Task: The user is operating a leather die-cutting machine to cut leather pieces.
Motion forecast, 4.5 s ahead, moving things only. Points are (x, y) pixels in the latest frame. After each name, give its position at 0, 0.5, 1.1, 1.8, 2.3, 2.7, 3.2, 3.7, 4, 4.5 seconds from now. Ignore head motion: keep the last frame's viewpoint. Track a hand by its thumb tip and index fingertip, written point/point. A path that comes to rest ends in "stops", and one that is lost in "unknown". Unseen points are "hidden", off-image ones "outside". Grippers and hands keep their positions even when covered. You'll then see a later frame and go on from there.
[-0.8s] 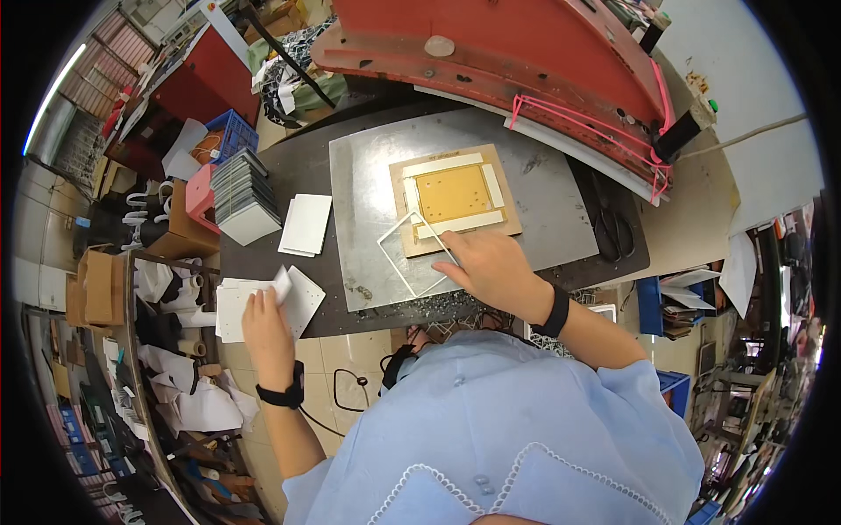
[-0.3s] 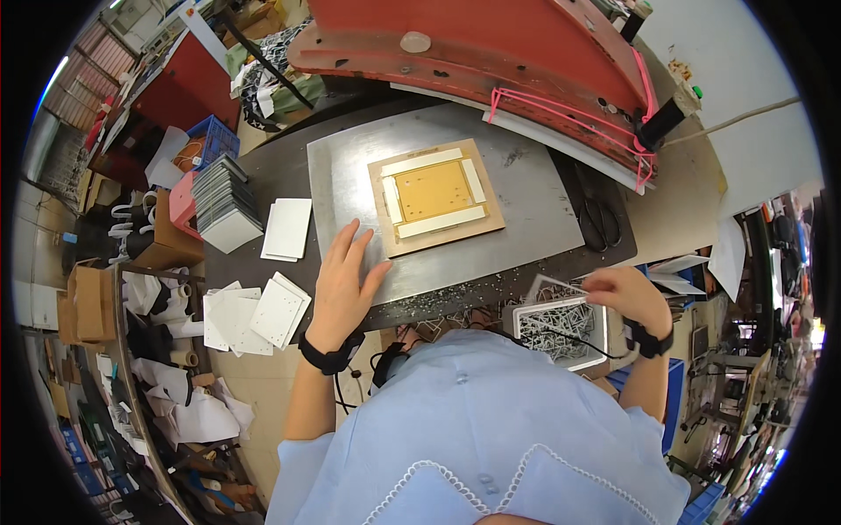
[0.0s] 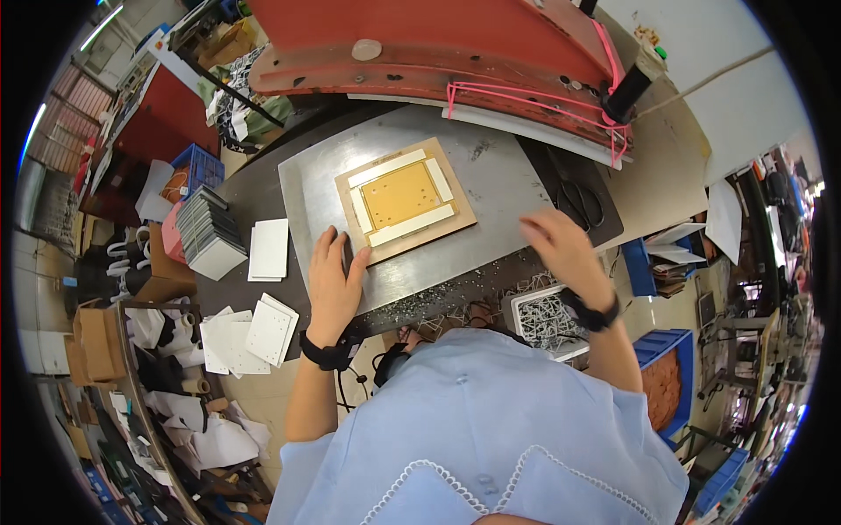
wooden cutting die with yellow center: (402, 197) (348, 239) (407, 303) (415, 285) (373, 166) (417, 294) (381, 197) (380, 189) (379, 190) (382, 196)
left hand: (362, 253)/(339, 235) (309, 315)/(292, 284) (377, 366)/(351, 339) (374, 348)/(357, 318) (323, 217)/(316, 193) (346, 337)/(337, 307) (312, 219)/(305, 201) (356, 211)/(292, 170) (349, 220)/(294, 172) (332, 215)/(304, 179)
right hand: (529, 231)/(528, 222) (436, 273)/(432, 231) (483, 327)/(478, 288) (494, 304)/(486, 272) (436, 173)/(430, 147) (501, 276)/(494, 249) (445, 170)/(450, 140) (419, 185)/(448, 131) (429, 188)/(449, 134) (437, 182)/(445, 144)

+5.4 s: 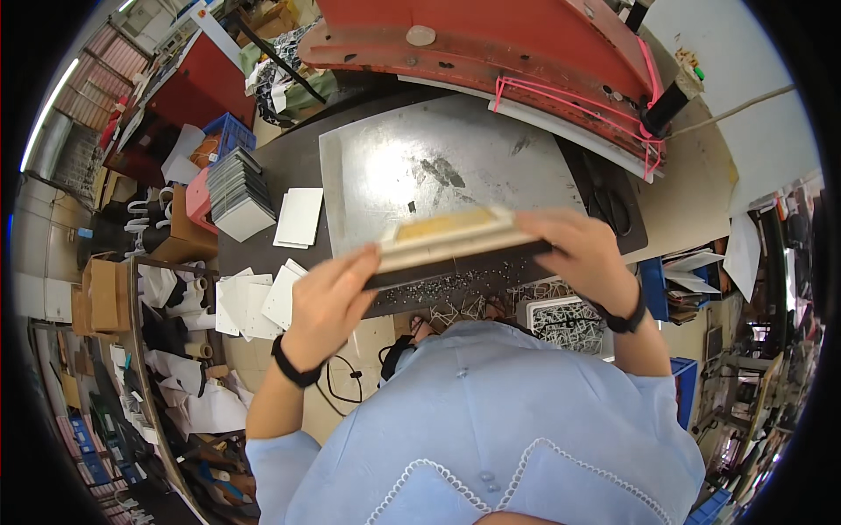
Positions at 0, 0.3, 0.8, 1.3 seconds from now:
wooden cutting die with yellow center: (449, 244) (441, 224) (445, 235) (441, 253)
left hand: (369, 287)/(371, 261) (384, 290)/(390, 269) (403, 296)/(414, 300) (400, 312)/(410, 317)
right hand: (536, 253)/(525, 226) (527, 253)/(511, 231) (512, 266)/(501, 273) (505, 282)/(499, 293)

